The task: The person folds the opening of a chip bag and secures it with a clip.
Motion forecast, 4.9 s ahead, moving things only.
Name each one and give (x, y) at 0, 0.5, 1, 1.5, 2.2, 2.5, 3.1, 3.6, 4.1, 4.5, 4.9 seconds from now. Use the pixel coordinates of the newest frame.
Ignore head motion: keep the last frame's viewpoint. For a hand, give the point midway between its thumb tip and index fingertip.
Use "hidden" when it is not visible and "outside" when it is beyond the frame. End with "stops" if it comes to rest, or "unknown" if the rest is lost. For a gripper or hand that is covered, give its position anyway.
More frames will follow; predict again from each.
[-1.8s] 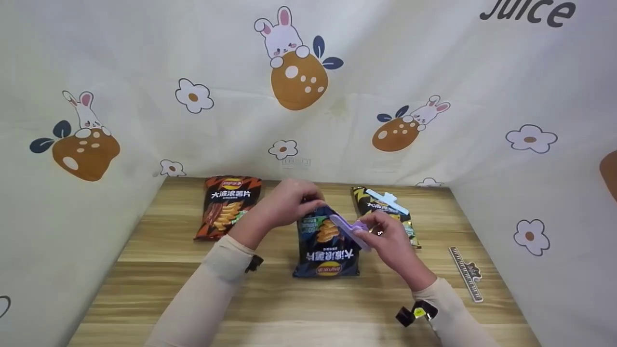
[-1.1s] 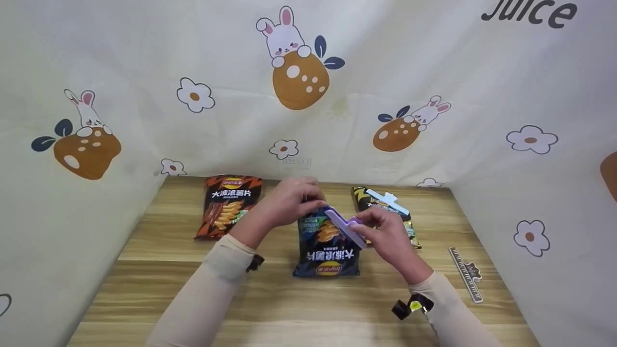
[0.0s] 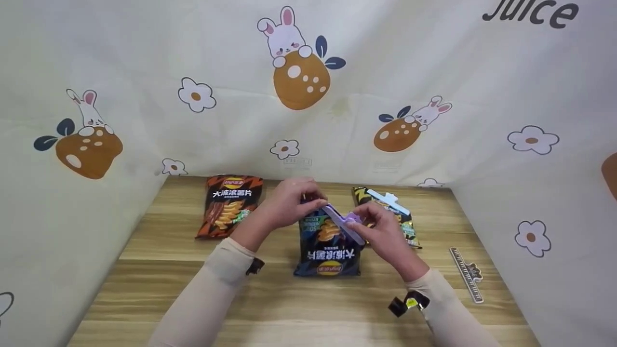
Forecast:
blue chip bag: (328, 243) (329, 240) (330, 239) (332, 240) (333, 232) (332, 226) (330, 212) (332, 204) (331, 197) stops
purple bag clip: (346, 223) (348, 221) (349, 221) (350, 219) (352, 211) (352, 205) (348, 190) (347, 180) (345, 173) stops
left hand: (323, 206) (308, 214) (316, 255) (315, 261) (318, 259) (316, 249) (311, 236) (312, 226) (313, 219) (313, 214) (313, 212)
right hand: (345, 222) (346, 221) (347, 217) (347, 220) (350, 208) (349, 201) (344, 186) (344, 176) (342, 168) stops

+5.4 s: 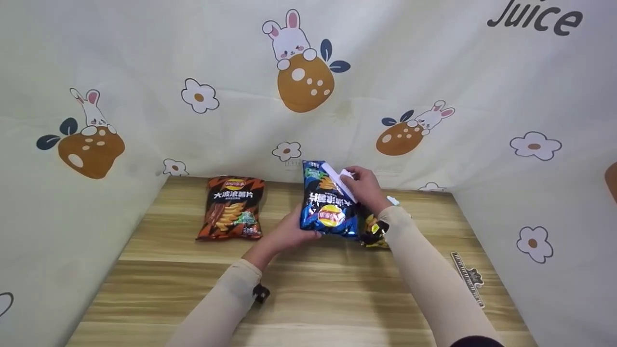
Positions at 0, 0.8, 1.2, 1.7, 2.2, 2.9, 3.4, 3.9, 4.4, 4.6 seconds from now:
blue chip bag: (330, 200) (328, 209) (326, 213) stops
purple bag clip: (341, 180) (337, 190) (336, 194) (333, 196) (333, 197) (333, 199) stops
left hand: (313, 220) (309, 232) (311, 232) (310, 235) (311, 236) (309, 237) (305, 231) (304, 228) (304, 235) (303, 238)
right hand: (338, 176) (334, 187) (333, 190) (334, 194) (331, 198) (333, 197) (339, 195) (349, 216) (351, 237) (350, 242)

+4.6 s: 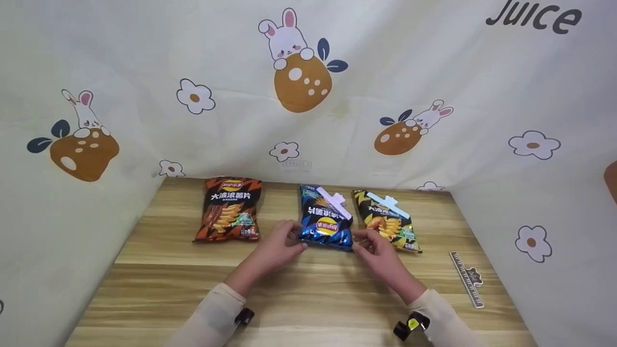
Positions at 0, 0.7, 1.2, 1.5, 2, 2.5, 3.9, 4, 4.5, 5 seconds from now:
red-orange chip bag: (228, 209) (228, 209) (228, 209) (228, 209) (228, 209) (232, 210) (233, 205) (233, 206) (238, 204) (247, 201)
left hand: (302, 239) (291, 245) (247, 209) (219, 197) (206, 193) (203, 195) (213, 192) (215, 193) (221, 192) (238, 193)
right hand: (349, 243) (340, 246) (300, 219) (280, 206) (264, 200) (256, 201) (243, 202) (243, 202) (245, 204) (257, 201)

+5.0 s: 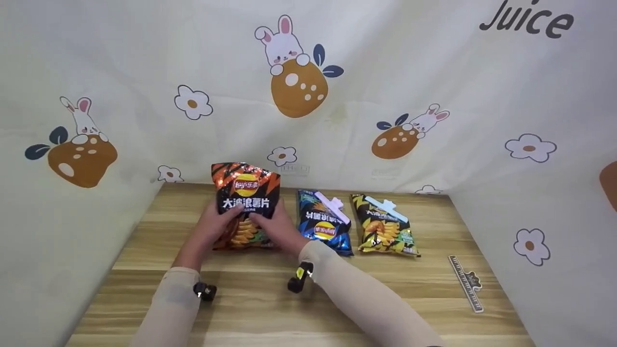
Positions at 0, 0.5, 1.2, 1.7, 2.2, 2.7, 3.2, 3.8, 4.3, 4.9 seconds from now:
red-orange chip bag: (245, 206) (265, 207) (300, 219) (319, 225) (327, 226) (330, 234) (331, 249) stops
left hand: (236, 198) (254, 201) (288, 210) (309, 218) (318, 220) (320, 230) (318, 246) stops
right hand: (254, 206) (275, 203) (310, 217) (326, 224) (334, 228) (334, 239) (334, 254) (336, 255) (344, 247) (357, 240)

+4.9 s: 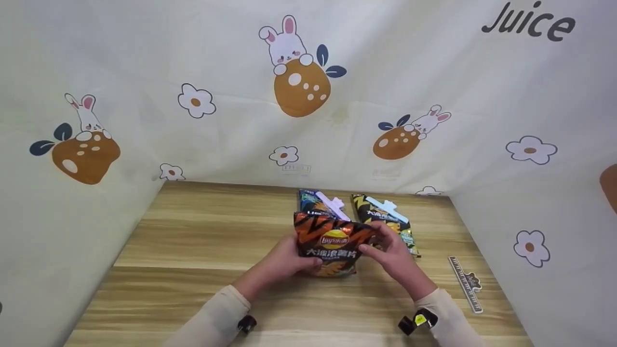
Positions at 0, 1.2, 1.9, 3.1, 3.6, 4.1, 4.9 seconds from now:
left hand: (318, 246) (318, 241) (311, 222) (328, 225) stops

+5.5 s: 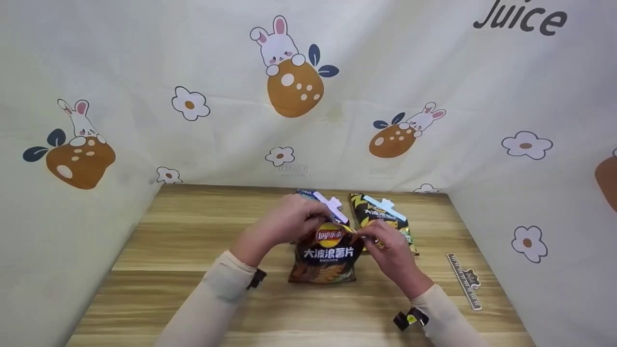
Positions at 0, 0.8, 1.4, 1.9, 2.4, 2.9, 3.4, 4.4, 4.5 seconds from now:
right hand: (357, 238) (348, 245) (343, 236) (342, 241) (346, 245) (348, 245) (351, 245) (352, 243) (357, 243)

